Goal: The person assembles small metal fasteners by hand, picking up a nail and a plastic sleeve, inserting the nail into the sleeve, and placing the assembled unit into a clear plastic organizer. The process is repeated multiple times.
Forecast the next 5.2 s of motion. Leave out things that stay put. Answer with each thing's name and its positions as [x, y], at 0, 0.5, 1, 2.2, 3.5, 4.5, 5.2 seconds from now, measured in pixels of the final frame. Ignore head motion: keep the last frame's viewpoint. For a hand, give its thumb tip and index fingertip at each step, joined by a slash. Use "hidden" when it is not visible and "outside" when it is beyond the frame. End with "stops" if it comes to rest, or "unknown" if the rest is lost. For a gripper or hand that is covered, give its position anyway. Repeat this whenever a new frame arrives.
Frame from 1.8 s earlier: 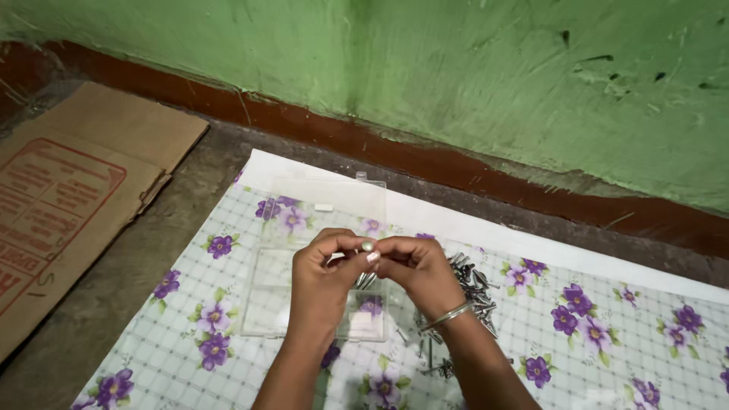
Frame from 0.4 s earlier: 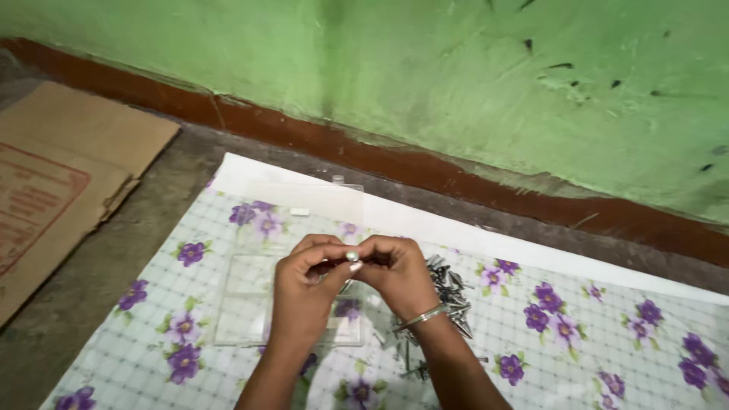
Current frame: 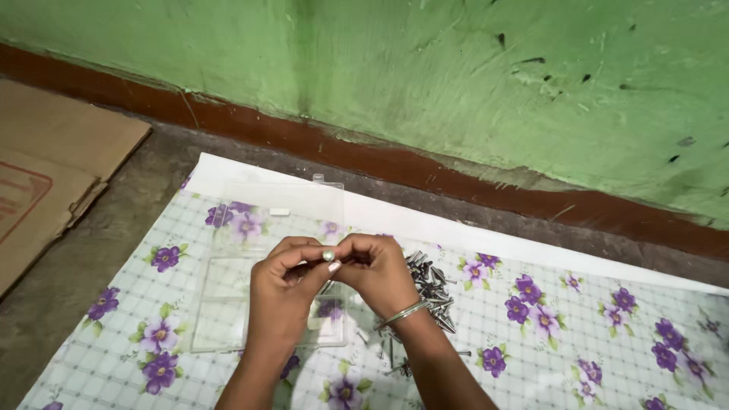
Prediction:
metal bolt with nut: [329, 257] [321, 253] [329, 243] [330, 245] [323, 247] [322, 254] [320, 245]
left hand: [331, 265]/[335, 253] [327, 261]/[327, 249] [309, 249]/[317, 236] [316, 255]/[326, 240] [303, 247]/[311, 237] [307, 252]/[310, 237] [323, 257]/[319, 244]
right hand: [330, 270]/[333, 264] [331, 264]/[339, 261] [339, 249]/[338, 238] [339, 249]/[336, 235] [326, 266]/[329, 246] [318, 269]/[327, 248] [327, 258]/[327, 247]

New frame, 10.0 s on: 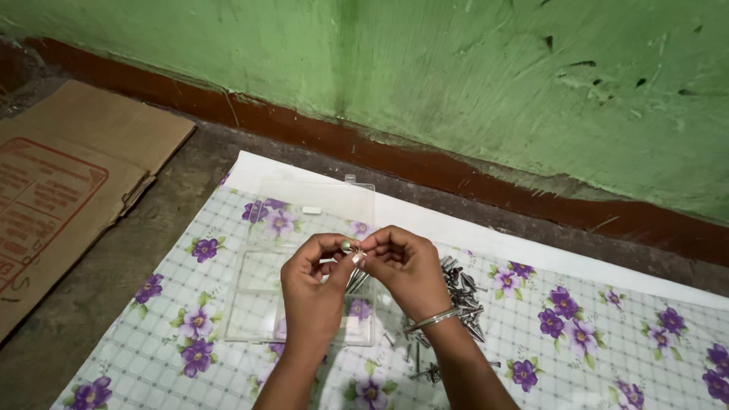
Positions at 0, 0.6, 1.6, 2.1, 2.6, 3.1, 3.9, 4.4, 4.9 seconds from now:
left hand: [355, 254]/[355, 248] [364, 256]/[358, 252] [356, 254]/[360, 243] [359, 254]/[361, 247] [354, 255]/[354, 238] [356, 251]/[354, 239] [340, 250]/[344, 237] stops
right hand: [361, 260]/[362, 249] [360, 261]/[366, 261] [363, 262]/[370, 257] [360, 262]/[370, 263] [363, 265]/[372, 265] [359, 269]/[368, 267] [366, 248]/[360, 249] [347, 275]/[358, 242] [345, 275]/[353, 248]

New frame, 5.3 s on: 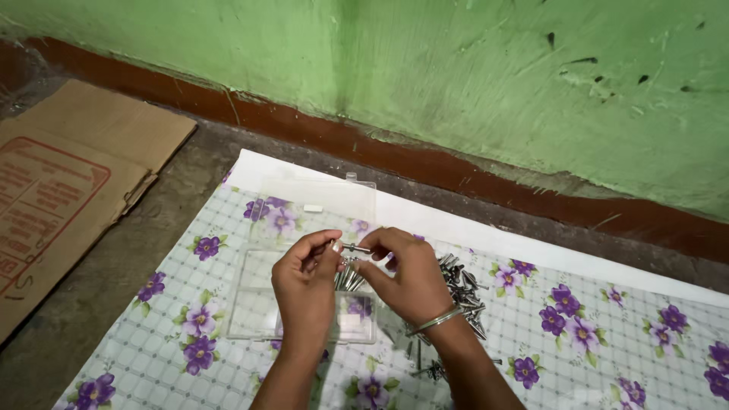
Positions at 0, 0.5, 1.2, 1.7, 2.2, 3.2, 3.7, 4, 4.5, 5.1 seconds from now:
metal bolt with nut: [353, 248] [357, 251] [352, 256] [352, 256] [358, 252] [313, 275] [322, 272] [314, 277] stops
left hand: [336, 247]/[339, 235] [340, 247]/[343, 236] [344, 248]/[350, 237] [345, 250]/[338, 239] [351, 263]/[352, 254] [305, 304]/[312, 281] [325, 301]/[318, 272] [362, 316]/[357, 277] [408, 330]/[416, 312] [380, 258]/[374, 257]
right hand: [354, 266]/[364, 245] [354, 259]/[357, 246] [360, 251]/[352, 268] [354, 265]/[361, 255] [357, 264]/[358, 243] [323, 266]/[317, 263] [327, 278]/[321, 260] [368, 287]/[356, 271] [431, 310]/[422, 308] [385, 262]/[383, 255]

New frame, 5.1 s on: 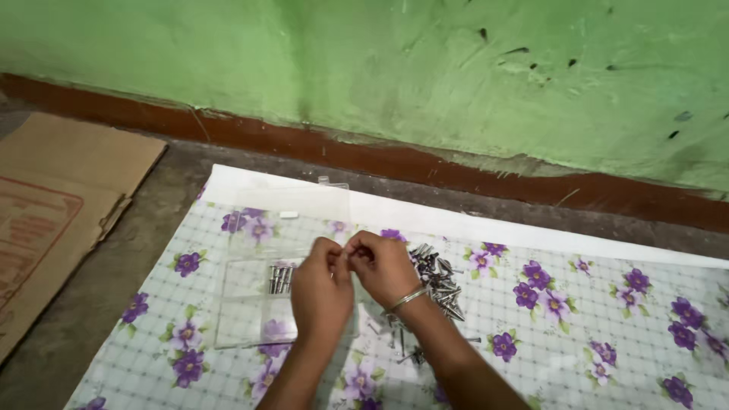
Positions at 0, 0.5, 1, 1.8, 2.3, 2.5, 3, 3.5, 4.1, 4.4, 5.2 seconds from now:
metal bolt with nut: hidden [308, 258] [322, 254] [310, 250] [311, 248] [311, 247] [320, 250] stops
left hand: [343, 254]/[338, 254] [310, 265]/[307, 263] [323, 261]/[320, 255] [316, 256]/[313, 241] [314, 252]/[312, 237] [318, 252]/[318, 242] [324, 255]/[323, 245] stops
right hand: [351, 258]/[348, 251] [321, 276]/[315, 264] [329, 267]/[333, 259] [322, 261]/[327, 257] [322, 262]/[323, 263] [325, 260]/[319, 258] [327, 262]/[324, 255] [327, 261]/[327, 257] stops

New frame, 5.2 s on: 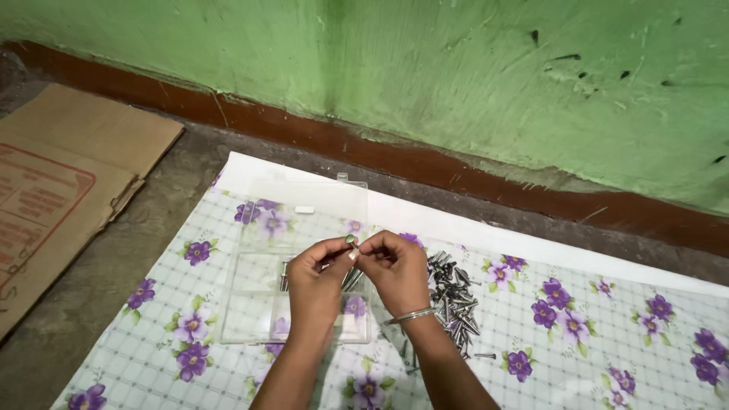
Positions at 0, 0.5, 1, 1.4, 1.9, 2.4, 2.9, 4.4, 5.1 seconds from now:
metal bolt with nut: [351, 243] [345, 241] [343, 240] [338, 245] [315, 261] hidden hidden [300, 275] [300, 275]
small metal nut: hidden hidden hidden hidden hidden hidden hidden [367, 286] [363, 264]
metal bolt: hidden hidden hidden hidden hidden hidden hidden [358, 297] [347, 284]
left hand: [353, 253]/[353, 243] [348, 251]/[351, 242] [344, 250]/[348, 240] [334, 255]/[333, 244] [309, 265]/[316, 256] [309, 292]/[312, 277] [309, 292]/[310, 284] [365, 305]/[366, 299] [355, 284]/[361, 281]
right hand: [356, 257]/[360, 254] [353, 259]/[357, 253] [353, 256]/[352, 252] [351, 250]/[351, 235] [328, 268]/[315, 245] [324, 290]/[310, 267] [317, 293]/[309, 267] [365, 292]/[369, 281] [361, 275]/[360, 268]

